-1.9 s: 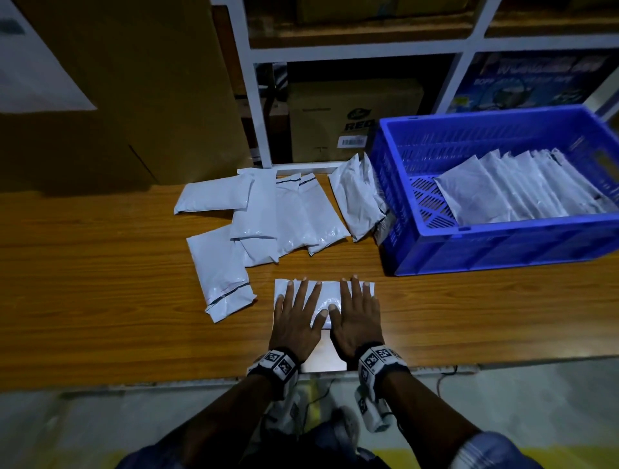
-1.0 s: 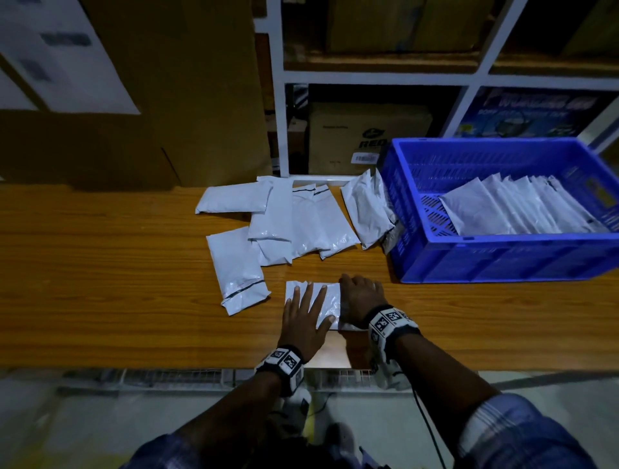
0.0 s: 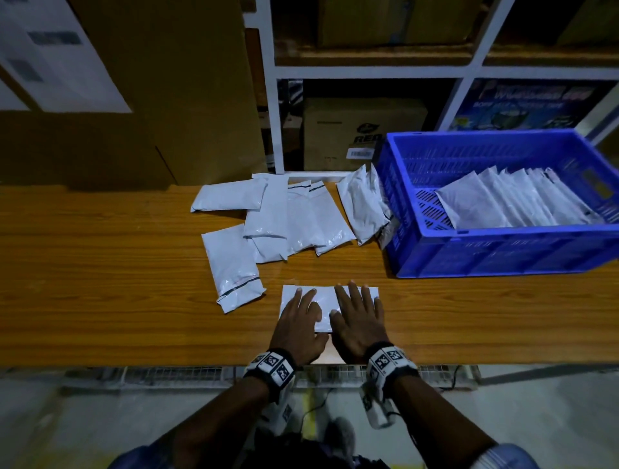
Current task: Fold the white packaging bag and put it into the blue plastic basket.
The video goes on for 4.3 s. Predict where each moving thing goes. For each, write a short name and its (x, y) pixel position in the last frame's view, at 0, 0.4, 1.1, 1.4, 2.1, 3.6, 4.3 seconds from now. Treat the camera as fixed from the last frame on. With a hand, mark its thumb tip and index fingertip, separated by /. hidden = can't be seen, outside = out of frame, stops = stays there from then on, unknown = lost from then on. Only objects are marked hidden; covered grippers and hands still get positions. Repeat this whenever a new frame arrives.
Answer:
left hand: (322, 335)/(319, 322) (326, 315)/(323, 291) (323, 319)/(321, 290) stops
right hand: (334, 314)/(338, 285) (334, 312)/(338, 287) (333, 311)/(335, 285) (333, 316)/(335, 289) (345, 308)/(350, 282) (332, 320)/(333, 293) (339, 319)/(340, 292)

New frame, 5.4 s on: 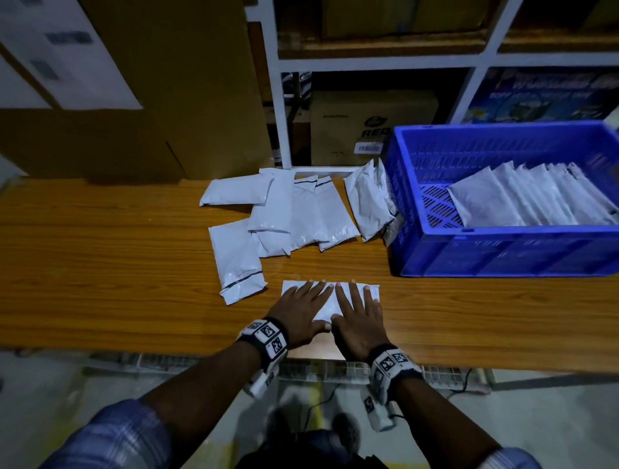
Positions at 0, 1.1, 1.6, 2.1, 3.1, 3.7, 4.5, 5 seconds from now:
white packaging bag: (331, 302) (355, 192) (500, 170) (482, 206) (491, 206) (497, 204) (483, 199) (483, 199)
left hand: (331, 324)/(329, 285) (333, 199)/(362, 167) (491, 138)/(494, 144) (476, 180)/(471, 183) (463, 199)/(460, 192) (462, 200)/(460, 199) (422, 159)/(419, 154) (308, 239)/(312, 229)
right hand: (333, 319)/(334, 297) (383, 215)/(376, 170) (502, 166)/(506, 161) (494, 179)/(492, 186) (471, 198)/(465, 205) (486, 193)/(478, 200) (419, 172)/(420, 169) (320, 247)/(328, 234)

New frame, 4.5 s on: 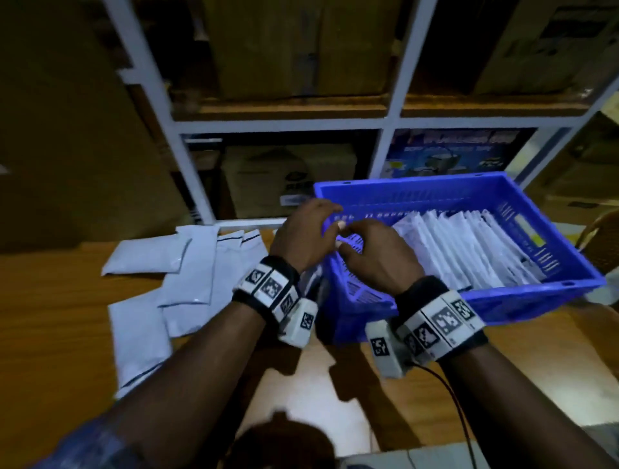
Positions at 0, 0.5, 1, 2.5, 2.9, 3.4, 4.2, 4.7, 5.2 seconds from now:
white packaging bag: (254, 250) (254, 250) (259, 261) (251, 395) stops
left hand: (334, 230)/(334, 220) (222, 319)/(228, 304) (249, 285)/(254, 264) (246, 428)/(246, 387) (247, 422)/(246, 383) (245, 415)/(248, 379) (246, 408)/(245, 373) (246, 407)/(244, 373) (250, 416)/(244, 376)
right hand: (329, 248)/(333, 241) (235, 329)/(247, 309) (255, 290)/(271, 261) (255, 419)/(262, 379) (258, 415)/(261, 378) (257, 408)/(263, 371) stops

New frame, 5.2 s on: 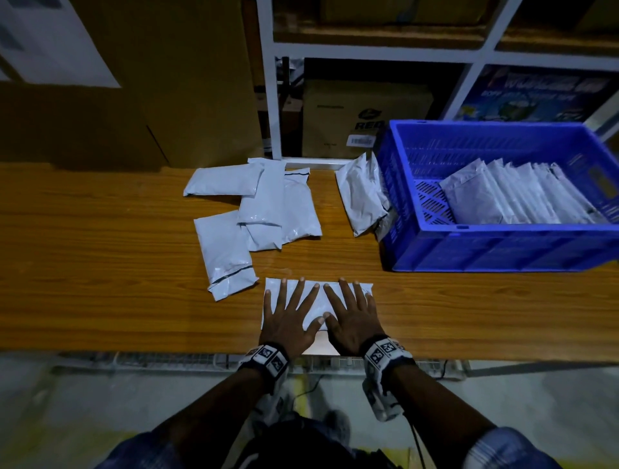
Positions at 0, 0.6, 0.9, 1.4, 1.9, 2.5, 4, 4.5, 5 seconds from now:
white packaging bag: (318, 305) (319, 304) (320, 304) (319, 303) (316, 303) (321, 284) (322, 307) stops
left hand: (322, 317)/(314, 287) (315, 314)/(309, 285) (315, 317)/(309, 286) (311, 315)/(305, 288) (314, 316)/(303, 281) (292, 296)/(301, 284) (317, 315)/(312, 286) (323, 321)/(316, 290) (324, 321)/(316, 291)
right hand: (329, 312)/(330, 285) (324, 312)/(323, 287) (323, 313)/(322, 284) (319, 315)/(319, 287) (336, 314)/(332, 270) (339, 286)/(343, 278) (327, 309)/(327, 284) (331, 314)/(326, 288) (331, 314)/(333, 288)

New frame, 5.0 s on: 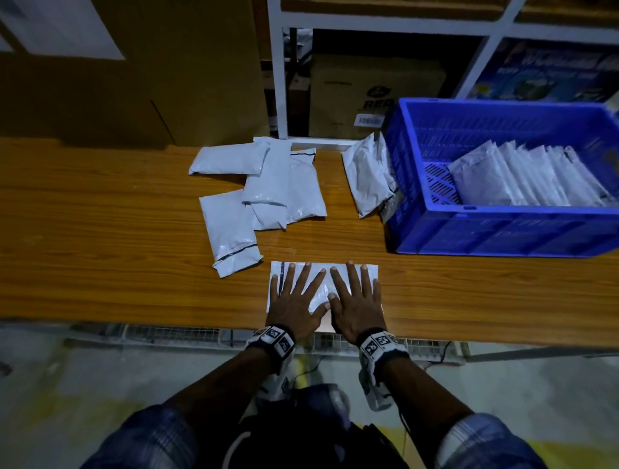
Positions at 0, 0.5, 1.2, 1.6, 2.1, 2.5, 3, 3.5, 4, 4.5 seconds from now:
white packaging bag: (324, 287) (324, 286) (324, 286) (324, 286) (328, 279) (323, 269) (322, 204) (444, 113) (491, 157) (488, 180)
left hand: (326, 299)/(319, 271) (320, 293)/(312, 267) (317, 296)/(316, 270) (323, 310)/(317, 273) (320, 293)/(322, 264) (310, 284)/(317, 253) (303, 216)/(319, 178) (410, 113)/(439, 94) (480, 135)/(485, 137) (473, 156)/(468, 159)
right hand: (334, 293)/(336, 268) (331, 293)/(336, 267) (332, 292)/(331, 269) (331, 292)/(331, 268) (341, 313)/(329, 267) (348, 285)/(328, 254) (353, 213)/(335, 180) (453, 150)/(459, 106) (490, 161)/(493, 159) (486, 162)/(485, 161)

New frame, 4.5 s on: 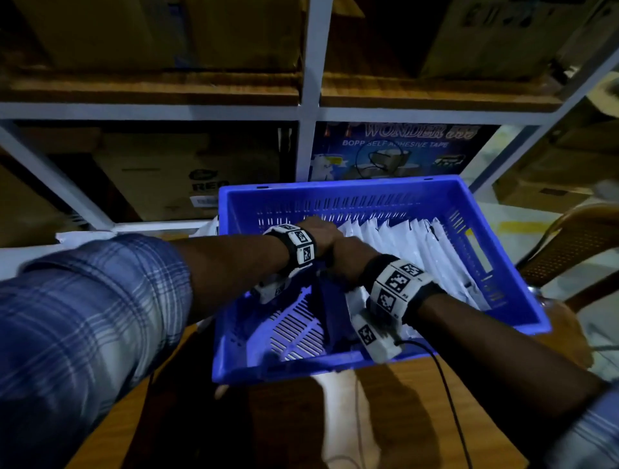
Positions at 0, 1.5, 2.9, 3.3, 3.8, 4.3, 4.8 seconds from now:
white packaging bag: (336, 285) (340, 276) (304, 292) stops
white packaging bag: hidden hidden (75, 309) (104, 292) (98, 356) outside outside
left hand: (327, 245)/(327, 243) (323, 262)/(316, 255) (84, 345)/(100, 310) (101, 316)/(123, 278) (88, 357)/(124, 326) outside/(115, 438) outside/(118, 446)
right hand: (322, 271)/(329, 261) (306, 289)/(321, 297) (88, 349)/(118, 319) (112, 319)/(145, 284) (121, 391)/(128, 368) outside/(129, 433) outside/(123, 455)

